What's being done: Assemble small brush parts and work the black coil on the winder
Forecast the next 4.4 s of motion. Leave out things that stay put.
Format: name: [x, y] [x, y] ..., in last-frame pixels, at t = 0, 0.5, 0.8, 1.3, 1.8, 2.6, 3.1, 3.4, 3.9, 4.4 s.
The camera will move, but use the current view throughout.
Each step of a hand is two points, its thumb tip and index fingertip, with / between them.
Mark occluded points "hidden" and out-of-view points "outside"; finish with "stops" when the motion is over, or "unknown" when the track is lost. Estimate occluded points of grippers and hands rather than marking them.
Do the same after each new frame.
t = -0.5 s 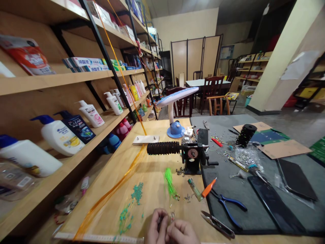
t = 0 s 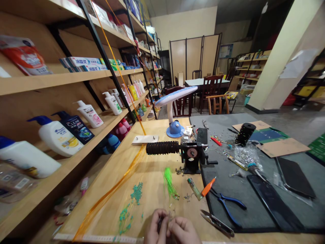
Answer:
thin fishing line with small fittings: [171, 218] [170, 220] [170, 223] [171, 226] [172, 230] [171, 234] [169, 231] [167, 230] [183, 226] [185, 217]
right hand: [167, 220]/[168, 235] [169, 219]/[171, 225] [172, 218]/[172, 223] [173, 218]/[171, 221] [175, 212]/[177, 219] [177, 212]/[176, 218] [171, 217]/[174, 224] [172, 221]/[176, 228] [189, 214]/[192, 224] [187, 212]/[186, 221]

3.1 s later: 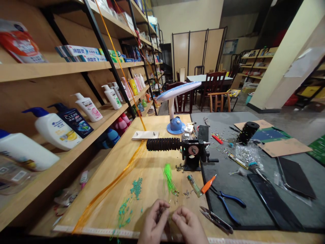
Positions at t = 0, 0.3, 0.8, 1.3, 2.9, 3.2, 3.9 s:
thin fishing line with small fittings: [169, 226] [167, 226] [182, 222] [184, 214] [182, 215] [185, 214] [183, 213]
left hand: [169, 209]/[169, 210] [169, 203]/[167, 207] [166, 196]/[164, 199] [185, 220]/[184, 216] [182, 209]/[180, 214] [186, 211]/[182, 217] [187, 205]/[182, 207]
right hand: [171, 213]/[173, 219] [171, 216]/[175, 223] [189, 210]/[191, 220] [187, 209]/[186, 218] unknown

